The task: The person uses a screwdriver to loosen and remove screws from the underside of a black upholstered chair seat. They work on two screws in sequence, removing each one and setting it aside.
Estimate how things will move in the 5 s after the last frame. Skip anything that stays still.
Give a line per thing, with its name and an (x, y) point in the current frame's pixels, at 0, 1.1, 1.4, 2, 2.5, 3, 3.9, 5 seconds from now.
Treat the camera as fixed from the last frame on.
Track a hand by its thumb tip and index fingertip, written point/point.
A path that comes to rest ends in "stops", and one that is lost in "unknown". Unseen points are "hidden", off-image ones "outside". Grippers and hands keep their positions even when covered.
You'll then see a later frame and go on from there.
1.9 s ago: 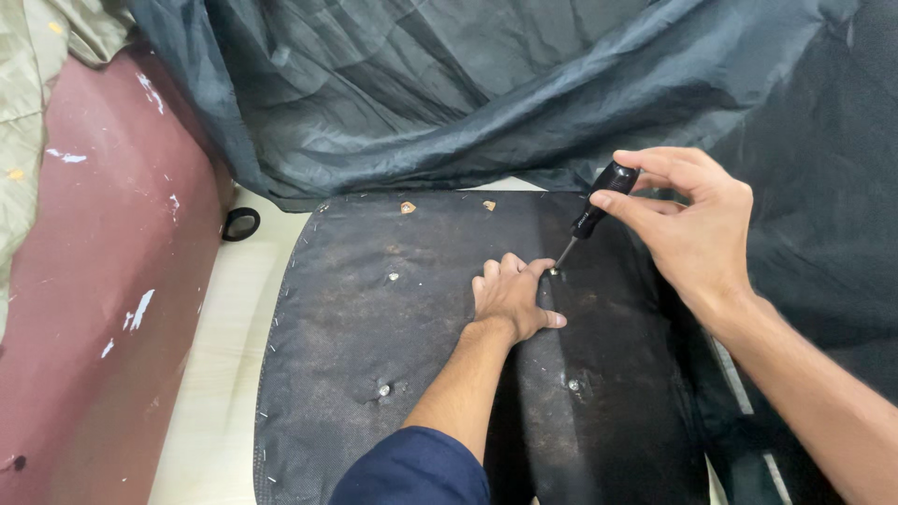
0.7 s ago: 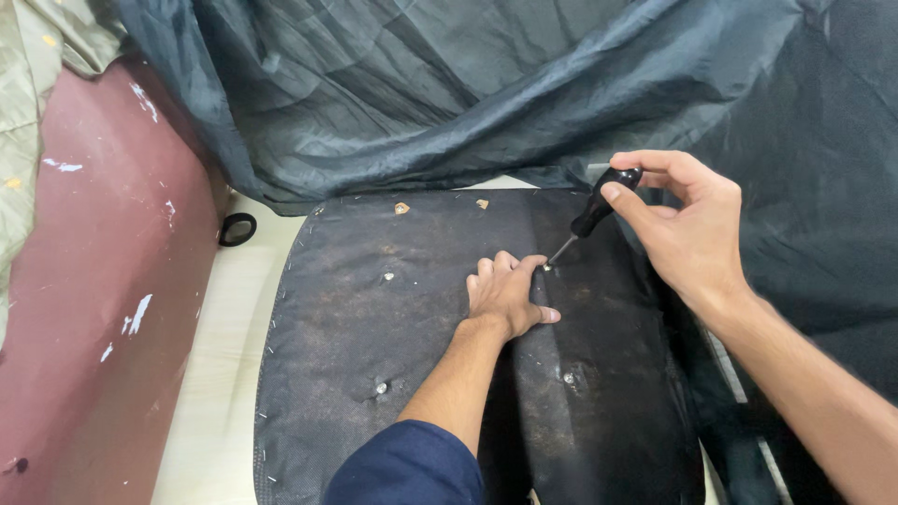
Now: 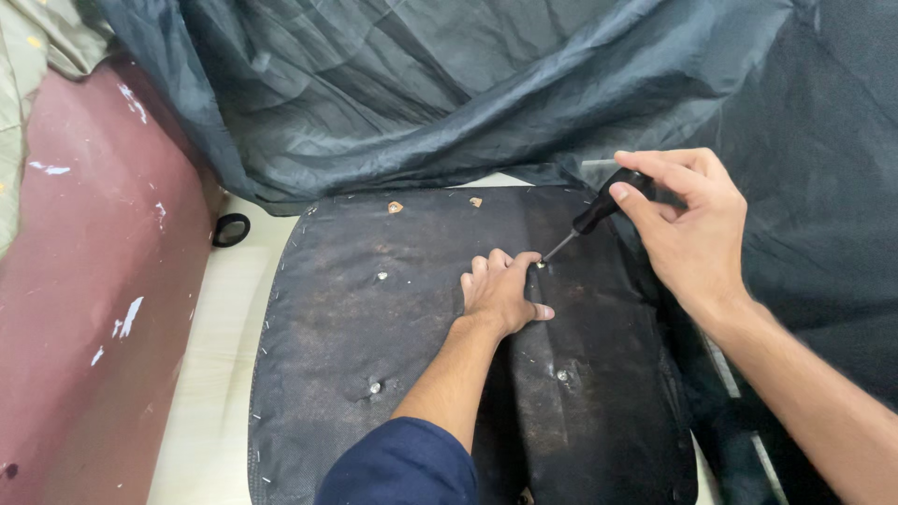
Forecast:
black-handled screwdriver: (592, 216) (582, 212) (582, 216) (580, 214) (583, 217) (584, 217) (584, 215) (574, 217)
right hand: (618, 190)/(622, 154) (606, 177)/(610, 151) (604, 186)/(601, 153) (606, 186)/(604, 153) (601, 189)/(603, 161) (591, 200)/(594, 159) (605, 196)/(600, 158) (583, 209)/(588, 162)

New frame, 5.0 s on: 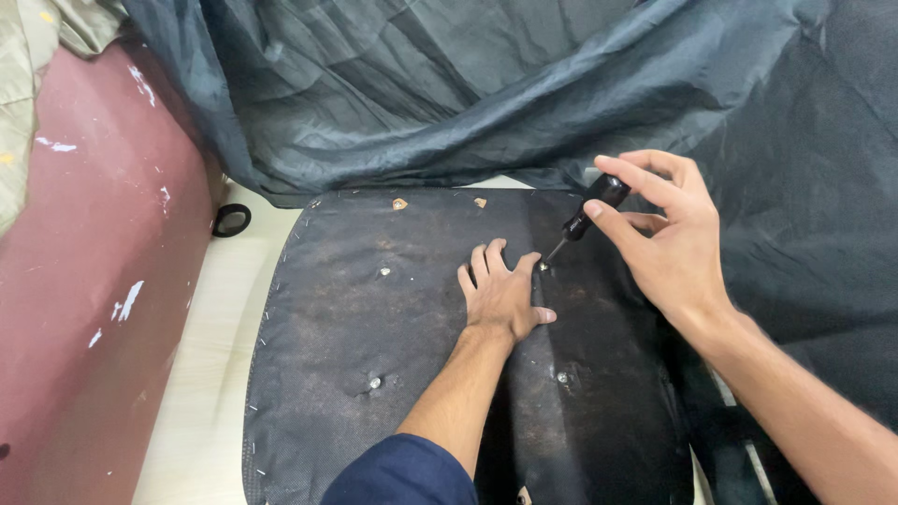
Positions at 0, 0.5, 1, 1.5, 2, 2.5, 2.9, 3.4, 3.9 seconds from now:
right hand: (593, 212)/(600, 165) (607, 212)/(602, 165) (623, 198)/(628, 144) (606, 204)/(611, 157) (612, 205)/(618, 169) (622, 203)/(628, 152) (612, 203)/(631, 169) (611, 202)/(618, 168) (607, 201)/(615, 176)

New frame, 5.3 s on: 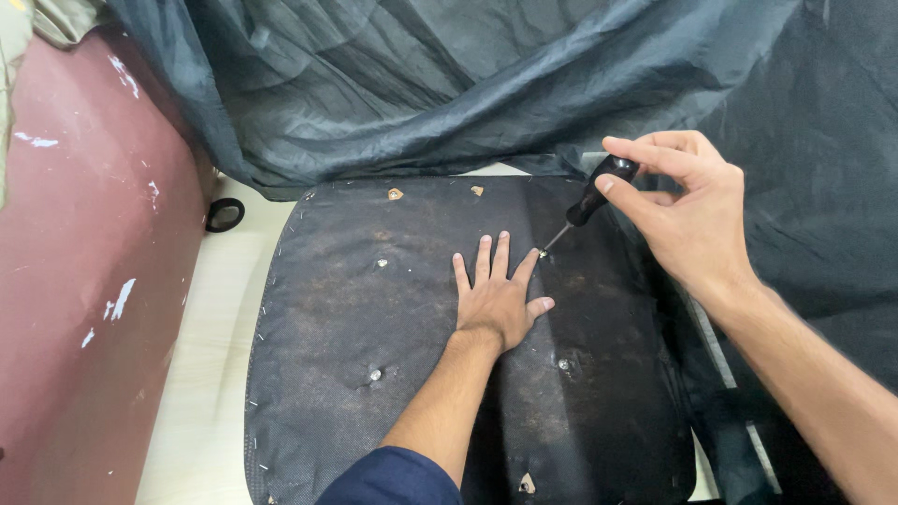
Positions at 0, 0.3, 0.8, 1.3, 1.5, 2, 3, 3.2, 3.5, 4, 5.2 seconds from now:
right hand: (601, 182)/(605, 141) (615, 177)/(612, 129) (605, 178)/(605, 134) (605, 173)/(608, 137) (601, 176)/(600, 135) (597, 176)/(616, 145) (603, 164)/(615, 137) (597, 170)/(615, 141) (607, 175)/(626, 144) (598, 165)/(613, 138) (592, 172)/(603, 130)

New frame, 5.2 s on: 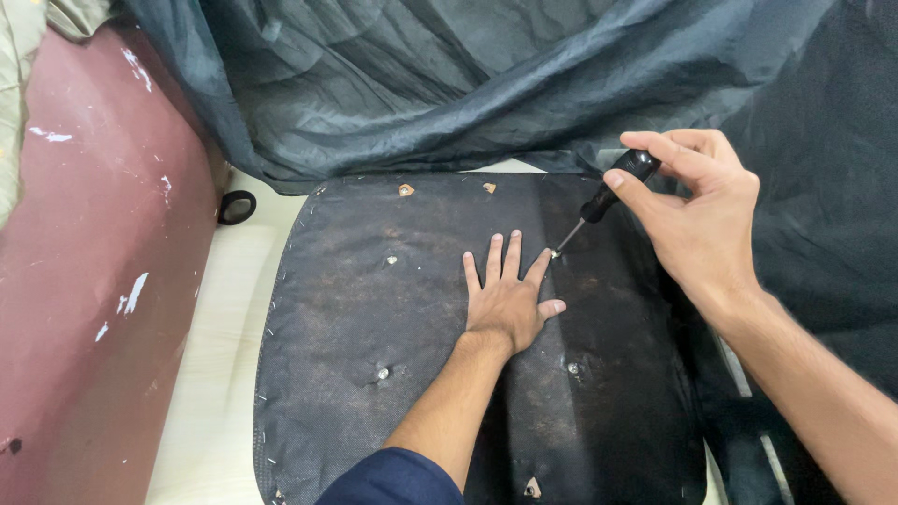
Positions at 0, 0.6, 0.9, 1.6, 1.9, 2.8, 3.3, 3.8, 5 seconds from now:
black-handled screwdriver: (602, 201) (599, 198) (604, 196) (616, 198) (613, 200) (629, 193) (652, 346) stops
left hand: (566, 305)/(546, 249) (566, 305)/(546, 249) (566, 305)/(546, 249) (567, 303)/(547, 249) (567, 304)/(547, 250) (567, 303)/(547, 245) (567, 266)/(563, 231) (561, 260)/(561, 255) (567, 262)/(555, 247)
right hand: (612, 175)/(625, 132) (611, 169)/(617, 126) (627, 173)/(627, 125) (649, 162)/(643, 126) (634, 172)/(635, 133) (656, 166)/(692, 119) (589, 278)/(582, 273) (581, 306)/(586, 299) (585, 302)/(587, 296)

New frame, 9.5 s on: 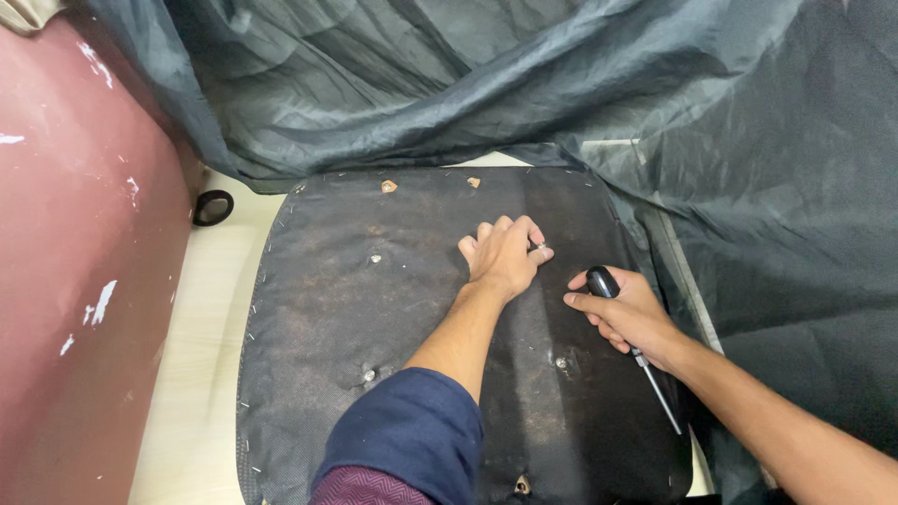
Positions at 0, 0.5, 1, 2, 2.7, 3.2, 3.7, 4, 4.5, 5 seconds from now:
small silver screw: (540, 247) (541, 246) (544, 245) (543, 241) (543, 235) (555, 269) (552, 278) (580, 291) (584, 291) (600, 289)
left hand: (549, 254)/(538, 245) (544, 256)/(542, 250) (553, 255)/(538, 248) (549, 252)/(539, 245) (552, 242)/(542, 243) (570, 292)/(561, 262) (560, 284)/(562, 278) (580, 291)/(582, 290) (573, 307)/(581, 265) (556, 326)/(529, 276)
right hand: (567, 299)/(571, 293) (568, 299)/(572, 293) (568, 300)/(572, 293) (569, 301)/(572, 295) (568, 300)/(574, 297) (583, 299)/(586, 283) (583, 300)/(583, 285) (585, 297)/(586, 290) (584, 301)/(595, 302) (585, 298)/(602, 283)

